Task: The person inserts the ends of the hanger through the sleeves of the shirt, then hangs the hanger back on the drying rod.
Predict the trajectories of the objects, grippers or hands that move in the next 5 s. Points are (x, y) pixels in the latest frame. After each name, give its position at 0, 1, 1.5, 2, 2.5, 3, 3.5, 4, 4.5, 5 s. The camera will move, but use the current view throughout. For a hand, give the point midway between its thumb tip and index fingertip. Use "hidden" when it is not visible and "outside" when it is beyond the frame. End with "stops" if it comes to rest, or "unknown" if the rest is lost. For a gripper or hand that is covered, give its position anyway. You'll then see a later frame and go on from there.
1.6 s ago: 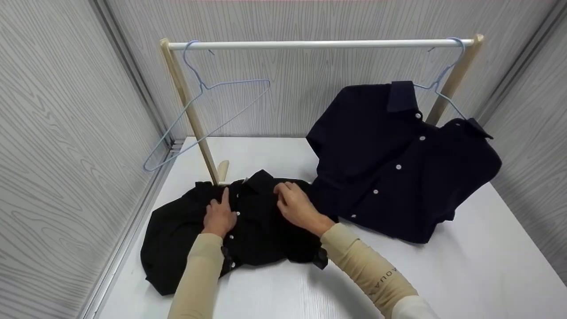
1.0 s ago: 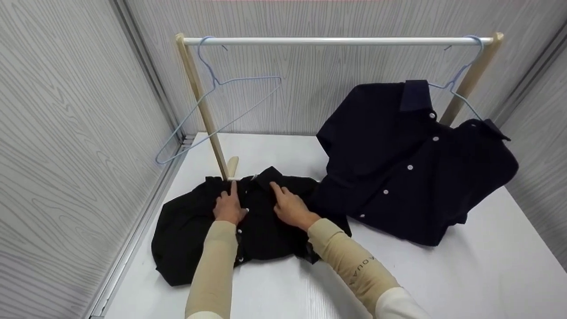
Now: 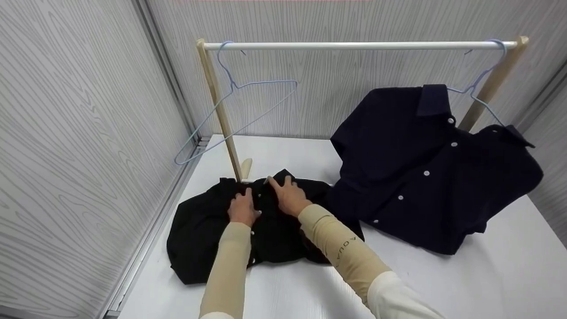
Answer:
left hand: (253, 196) (247, 200) (247, 200) (243, 187) (233, 178) (235, 183) (251, 197) (251, 200) (255, 200) (253, 206)
right hand: (272, 185) (273, 184) (281, 188) (295, 185) (303, 175) (319, 175) (328, 187) (329, 196) stops

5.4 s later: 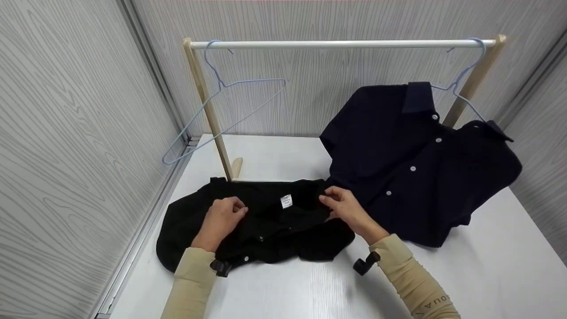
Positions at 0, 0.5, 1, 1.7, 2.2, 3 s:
light blue wire hanger: (222, 87) (222, 87) (222, 87) (224, 86) (235, 87) (231, 74)
left hand: (242, 205) (222, 161) (198, 103) (204, 112) (213, 113) (208, 104)

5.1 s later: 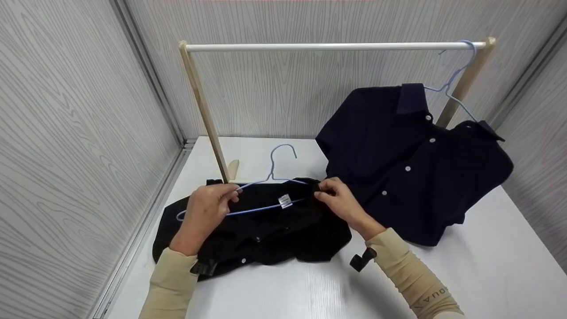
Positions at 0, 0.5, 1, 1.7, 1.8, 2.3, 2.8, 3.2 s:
light blue wire hanger: (271, 180) (284, 182) (292, 186) (301, 179) (300, 179) (301, 179) (302, 178) (305, 176)
left hand: (235, 187) (249, 191) (255, 192) (210, 175) (210, 179) (228, 207) (240, 215) (221, 201)
right hand: (312, 190) (299, 185) (292, 180) (299, 174) (299, 174) (300, 175) (302, 175) (305, 172)

